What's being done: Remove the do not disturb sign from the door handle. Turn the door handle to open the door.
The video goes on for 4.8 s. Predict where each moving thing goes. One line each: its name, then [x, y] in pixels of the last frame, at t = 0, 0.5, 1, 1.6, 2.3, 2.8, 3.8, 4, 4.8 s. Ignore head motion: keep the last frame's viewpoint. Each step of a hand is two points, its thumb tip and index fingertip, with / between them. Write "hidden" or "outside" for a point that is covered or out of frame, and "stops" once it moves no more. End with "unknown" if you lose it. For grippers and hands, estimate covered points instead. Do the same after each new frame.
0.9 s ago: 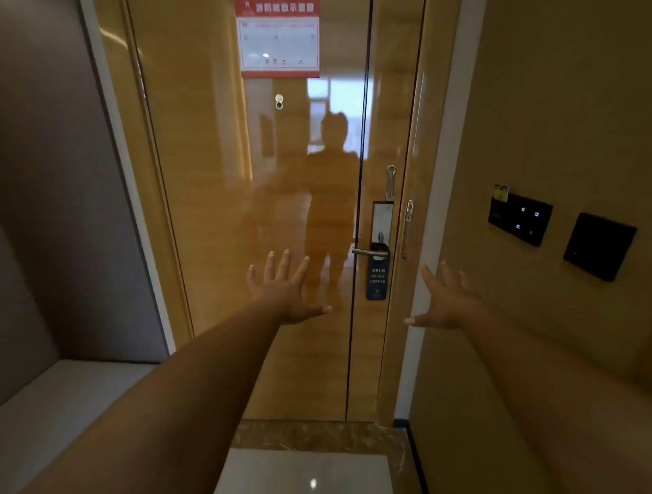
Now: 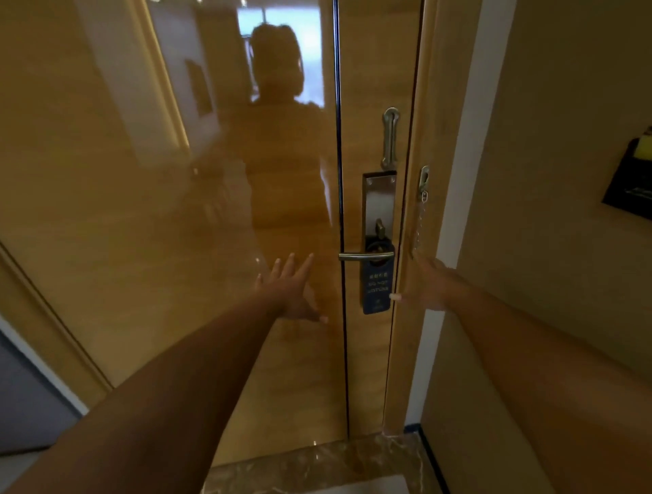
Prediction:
black do not disturb sign: [378, 279] [378, 275] [387, 296] [347, 307] [432, 318] [438, 310] outside outside outside
glossy wooden door: [234, 219] [234, 219] [234, 219] [234, 219] [234, 219] [318, 210] [228, 445] outside outside
metal lever door handle: [366, 256] [366, 256] [366, 256] [366, 256] [375, 261] [377, 270] [335, 487] outside hidden
left hand: [327, 318]/[311, 251] [373, 285]/[361, 239] [356, 278]/[351, 244] [325, 277]/[330, 252] [393, 251]/[380, 270] [397, 258]/[382, 278] outside outside unknown
right hand: [389, 299]/[409, 245] [384, 273]/[384, 261] [392, 264]/[395, 263] [353, 271]/[352, 270] [429, 280]/[429, 291] [416, 270]/[419, 283] [508, 411]/[491, 431] [480, 428]/[463, 451] outside

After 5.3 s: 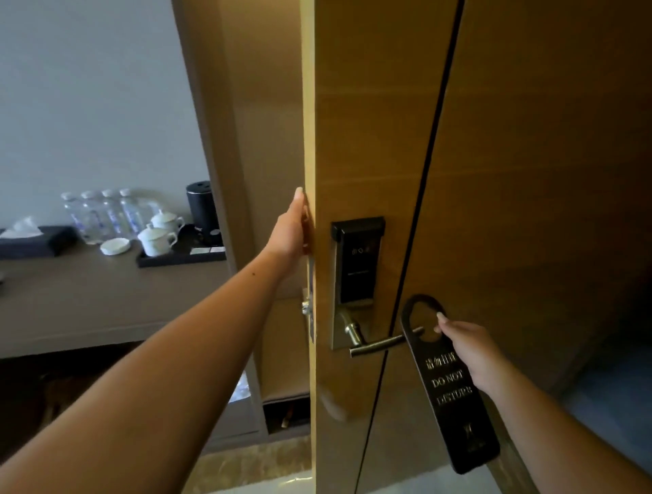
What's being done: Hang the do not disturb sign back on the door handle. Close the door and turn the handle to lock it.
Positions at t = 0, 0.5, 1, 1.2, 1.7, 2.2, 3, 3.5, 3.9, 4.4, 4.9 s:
black do not disturb sign: [449, 385] [384, 344] [334, 334] [342, 361] [342, 361] hidden hidden hidden hidden hidden hidden
glossy wooden door: [458, 234] [397, 220] [391, 236] [415, 239] [513, 294] outside outside outside outside outside outside
metal lever door handle: hidden hidden hidden hidden [374, 371] outside outside outside outside outside outside
left hand: [303, 189]/[330, 213] [290, 179]/[302, 189] [293, 190]/[305, 210] [298, 203]/[307, 225] [403, 336]/[404, 342] outside unknown
right hand: [435, 315]/[431, 331] [377, 305]/[374, 313] [347, 323]/[351, 327] [366, 346]/[368, 350] [541, 414]/[507, 425] outside unknown

